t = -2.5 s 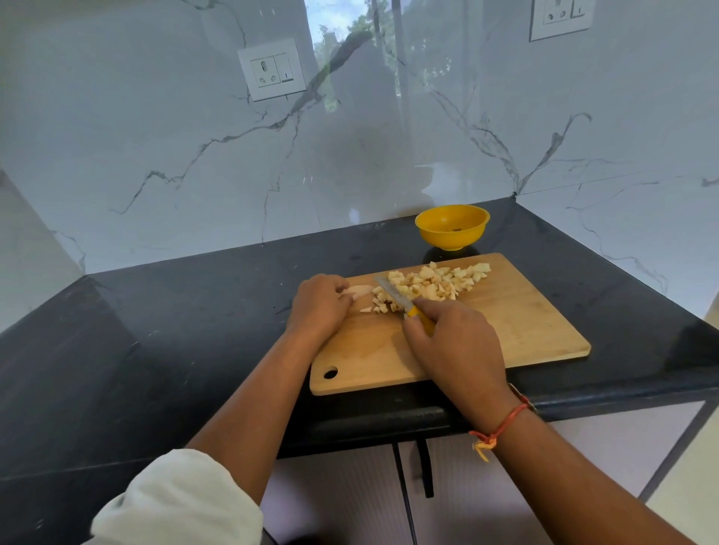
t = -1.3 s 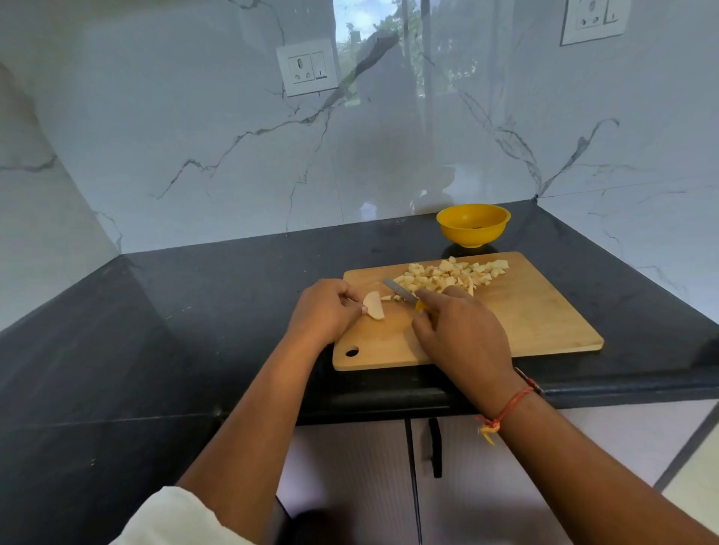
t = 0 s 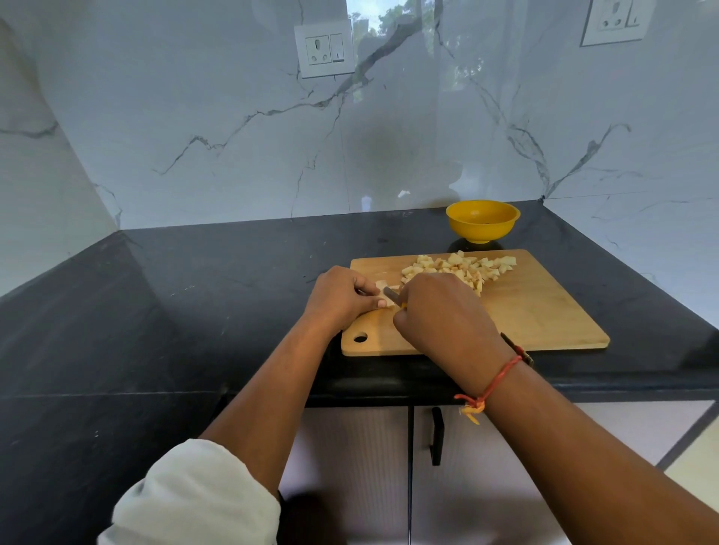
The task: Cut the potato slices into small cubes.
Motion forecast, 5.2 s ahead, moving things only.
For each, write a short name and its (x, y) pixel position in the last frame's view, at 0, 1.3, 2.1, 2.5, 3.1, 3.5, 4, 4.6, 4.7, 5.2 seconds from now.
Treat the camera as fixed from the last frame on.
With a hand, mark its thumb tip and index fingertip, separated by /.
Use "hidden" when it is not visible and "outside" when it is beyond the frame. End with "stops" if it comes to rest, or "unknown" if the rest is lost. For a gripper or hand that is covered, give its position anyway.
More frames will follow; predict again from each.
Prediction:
yellow-handled knife: (399, 298) (432, 302) (433, 305) (432, 306) (446, 312) (444, 316) (436, 304) (433, 311) (433, 313) (429, 318)
potato slice: (383, 296) (383, 296) (389, 294) (388, 298) (394, 300) (394, 300) (396, 297) stops
left hand: (386, 302)/(380, 290) (386, 304)/(393, 285) (400, 301)/(393, 291) (392, 307)/(389, 292) (387, 309)/(391, 295) (391, 304)/(390, 297) (394, 298)/(394, 292) (400, 298)/(399, 295) stops
right hand: (401, 298)/(400, 290) (433, 308)/(431, 282) (434, 311)/(436, 292) (432, 311)/(433, 292) (447, 318)/(441, 300) (445, 320)/(440, 297) (438, 309)/(432, 282) (433, 316)/(426, 292) (431, 318)/(422, 295) (435, 325)/(419, 306)

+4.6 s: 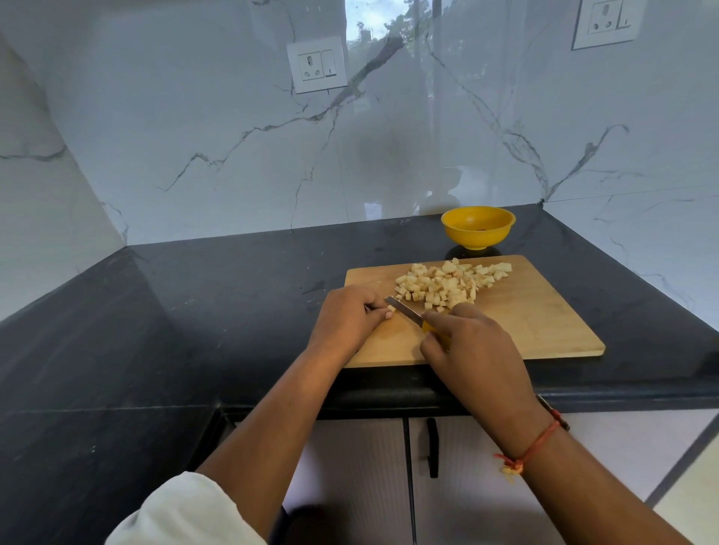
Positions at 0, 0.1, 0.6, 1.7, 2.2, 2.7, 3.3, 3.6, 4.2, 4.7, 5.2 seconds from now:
yellow-handled knife: (422, 321) (422, 323) (419, 328) (431, 325) (428, 321) (412, 319) (435, 319) (410, 320) (426, 333) (398, 322) (413, 332)
potato slice: (389, 309) (389, 310) (392, 307) (389, 319) (387, 312) (381, 309) (381, 306) (379, 307) (380, 307) (371, 309) (373, 309)
left hand: (392, 309)/(392, 305) (392, 308)/(392, 307) (392, 308)/(392, 305) (384, 319)/(392, 309) (381, 307)/(388, 300) (382, 302)/(385, 302) (381, 304)/(381, 304) (371, 303)/(375, 306) (372, 306)/(375, 308) (367, 305)/(368, 303) (369, 305)/(369, 311)
right hand: (422, 327)/(415, 302) (420, 329)/(412, 306) (424, 336)/(410, 316) (431, 329)/(427, 301) (429, 324)/(425, 297) (413, 323)/(404, 304) (440, 324)/(422, 304) (412, 325)/(400, 303) (430, 335)/(412, 314) (398, 325)/(390, 308) (412, 332)/(395, 311)

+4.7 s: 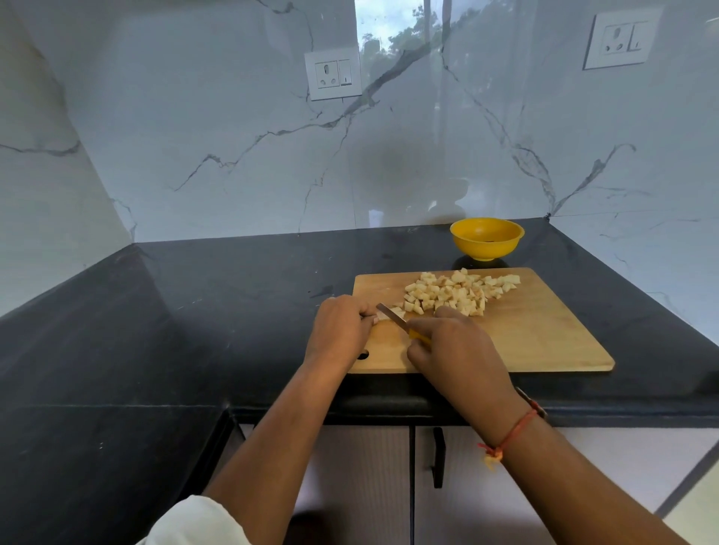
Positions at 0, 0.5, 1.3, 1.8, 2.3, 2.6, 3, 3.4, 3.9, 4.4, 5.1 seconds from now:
yellow-handled knife: (409, 329) (424, 340) (404, 336) (432, 312) (447, 311) (451, 309) (458, 303) (479, 290) (488, 284) (473, 273) (352, 299)
left hand: (377, 311)/(378, 309) (378, 311)/(379, 318) (376, 312)/(364, 302) (386, 318)/(376, 296) (409, 304)/(409, 301) (421, 300)/(420, 297) (400, 291)/(402, 284) (399, 284)/(404, 298) (412, 295)/(407, 281) (378, 287)/(383, 287) (348, 294)/(346, 294)
right hand: (409, 332)/(401, 315) (423, 340)/(407, 319) (403, 340)/(392, 316) (434, 321)/(429, 295) (448, 318)/(447, 296) (452, 314)/(454, 292) (459, 308)/(462, 289) (478, 300)/(478, 293) (486, 292)/(480, 291) (467, 284)/(463, 280) (388, 301)/(385, 298)

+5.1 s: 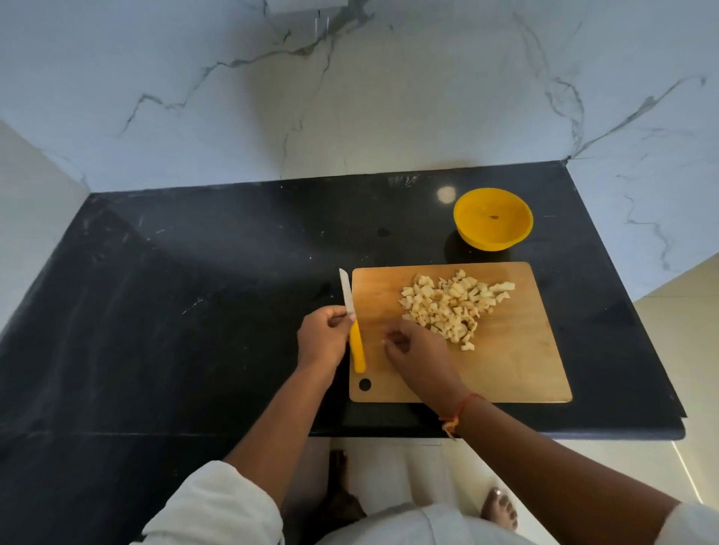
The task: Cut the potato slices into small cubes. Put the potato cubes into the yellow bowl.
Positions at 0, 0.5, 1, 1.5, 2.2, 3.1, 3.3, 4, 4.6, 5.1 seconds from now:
yellow-handled knife: (353, 323) (330, 326) stops
handful of potato cubes: (451, 305) (451, 305) (455, 299) (456, 300) (457, 301) (458, 288) (457, 289) (492, 240) (497, 208) (501, 194)
left hand: (348, 315)/(346, 308) (326, 319)/(318, 309) (445, 295)/(419, 269) (452, 287)/(441, 273) (452, 281)/(448, 288) (433, 252)/(454, 263) (433, 252)/(454, 264) (473, 195)/(490, 211) (484, 169)/(495, 179) (494, 166)/(501, 177)
right hand: (388, 340)/(385, 331) (457, 311)/(461, 299) (468, 299)/(481, 296) (466, 286)/(471, 271) (459, 284)/(458, 295) (481, 256)/(454, 264) (479, 253)/(455, 262) (521, 195)/(506, 210) (520, 170)/(493, 186) (519, 168)/(499, 182)

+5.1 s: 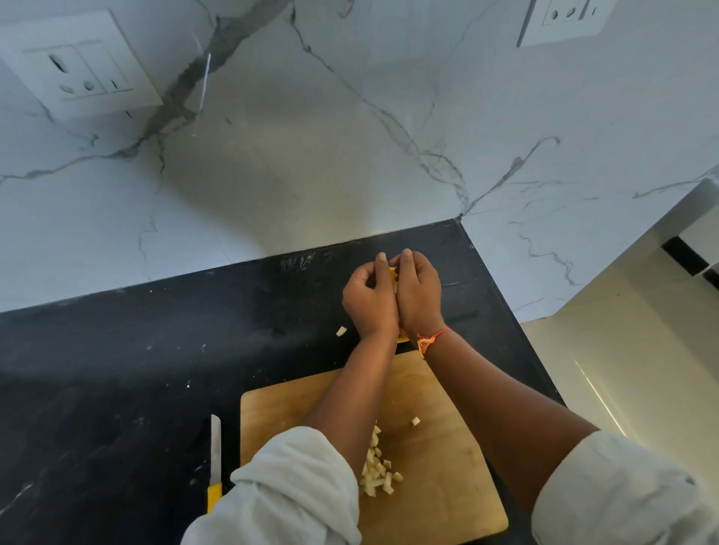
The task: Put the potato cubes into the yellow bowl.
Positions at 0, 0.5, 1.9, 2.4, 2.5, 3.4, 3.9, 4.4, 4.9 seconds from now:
handful of potato cubes: (394, 281) (387, 315) stops
handful of potato cubes: (374, 463) (374, 463) (362, 440) (359, 456) (356, 454) (363, 431) (398, 302) (394, 297) (387, 312)
single potato piece: (340, 330) (340, 330) (340, 330) (340, 330) (340, 330) (340, 330) (340, 330) (340, 330) (352, 320)
left hand: (379, 256)/(389, 265) (321, 264)/(347, 264) (342, 403)/(332, 378) (341, 426)/(344, 408) (341, 425)/(339, 403) (331, 390)/(362, 385) (364, 263)/(393, 272) (362, 254)/(386, 268) (344, 309)/(346, 294)
right hand: (406, 253)/(390, 269) (437, 252)/(412, 265) (371, 396)/(374, 365) (370, 436)/(365, 408) (367, 436)/(363, 406) (374, 390)/(349, 389) (413, 271)/(393, 268) (420, 255)/(391, 270) (381, 276)/(378, 281)

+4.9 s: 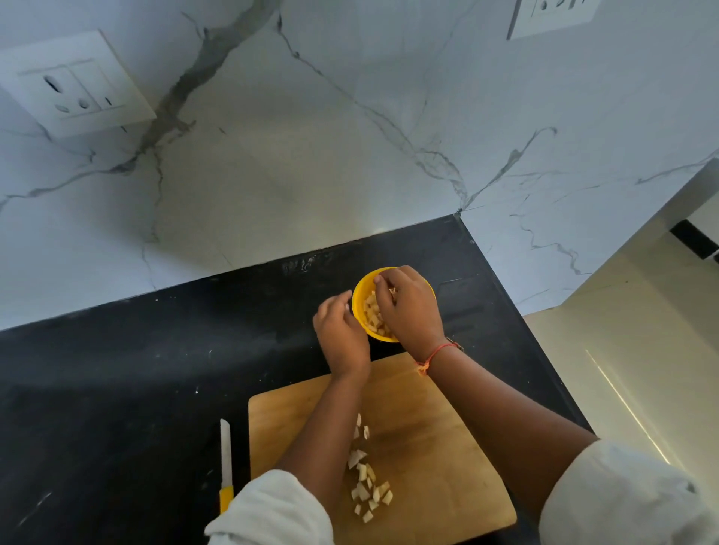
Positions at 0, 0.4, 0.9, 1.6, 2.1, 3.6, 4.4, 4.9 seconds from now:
small bunch of potato cubes: (368, 485) (368, 485) (368, 485) (368, 485) (359, 453) hidden (362, 448) (373, 448)
single potato piece: (355, 322) (364, 312) (378, 298) hidden hidden hidden hidden hidden
left hand: (346, 310)/(347, 296) (350, 328)/(356, 323) (380, 301)/(377, 290) (351, 378)/(365, 370) (334, 400)/(348, 389) (316, 437)/(323, 416) (362, 444)/(362, 417) (368, 432)/(367, 413)
right hand: (380, 277)/(378, 281) (375, 282)/(374, 284) (391, 278)/(383, 280) (375, 462)/(383, 404) (343, 476)/(367, 397) (355, 454)/(347, 431) (370, 451)/(347, 429) (374, 431)/(359, 415)

